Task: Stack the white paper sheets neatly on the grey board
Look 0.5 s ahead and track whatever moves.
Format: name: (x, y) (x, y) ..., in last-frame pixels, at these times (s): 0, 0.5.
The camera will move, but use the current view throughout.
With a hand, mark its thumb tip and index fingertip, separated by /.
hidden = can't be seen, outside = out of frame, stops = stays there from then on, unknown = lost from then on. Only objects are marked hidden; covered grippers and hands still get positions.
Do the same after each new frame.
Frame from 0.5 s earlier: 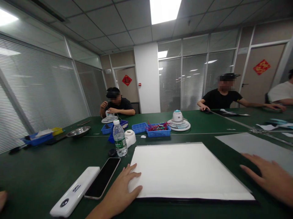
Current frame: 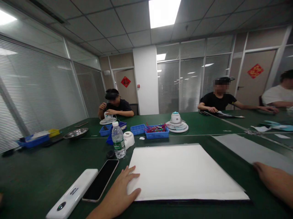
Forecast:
translucent white sheet: (230, 158) (202, 167)
left hand: (137, 191)/(140, 176) (136, 180)/(135, 165)

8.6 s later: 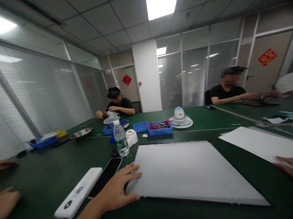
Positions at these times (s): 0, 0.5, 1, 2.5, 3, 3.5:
translucent white sheet: (261, 145) (228, 156) (197, 166) (180, 170) (180, 170) hidden

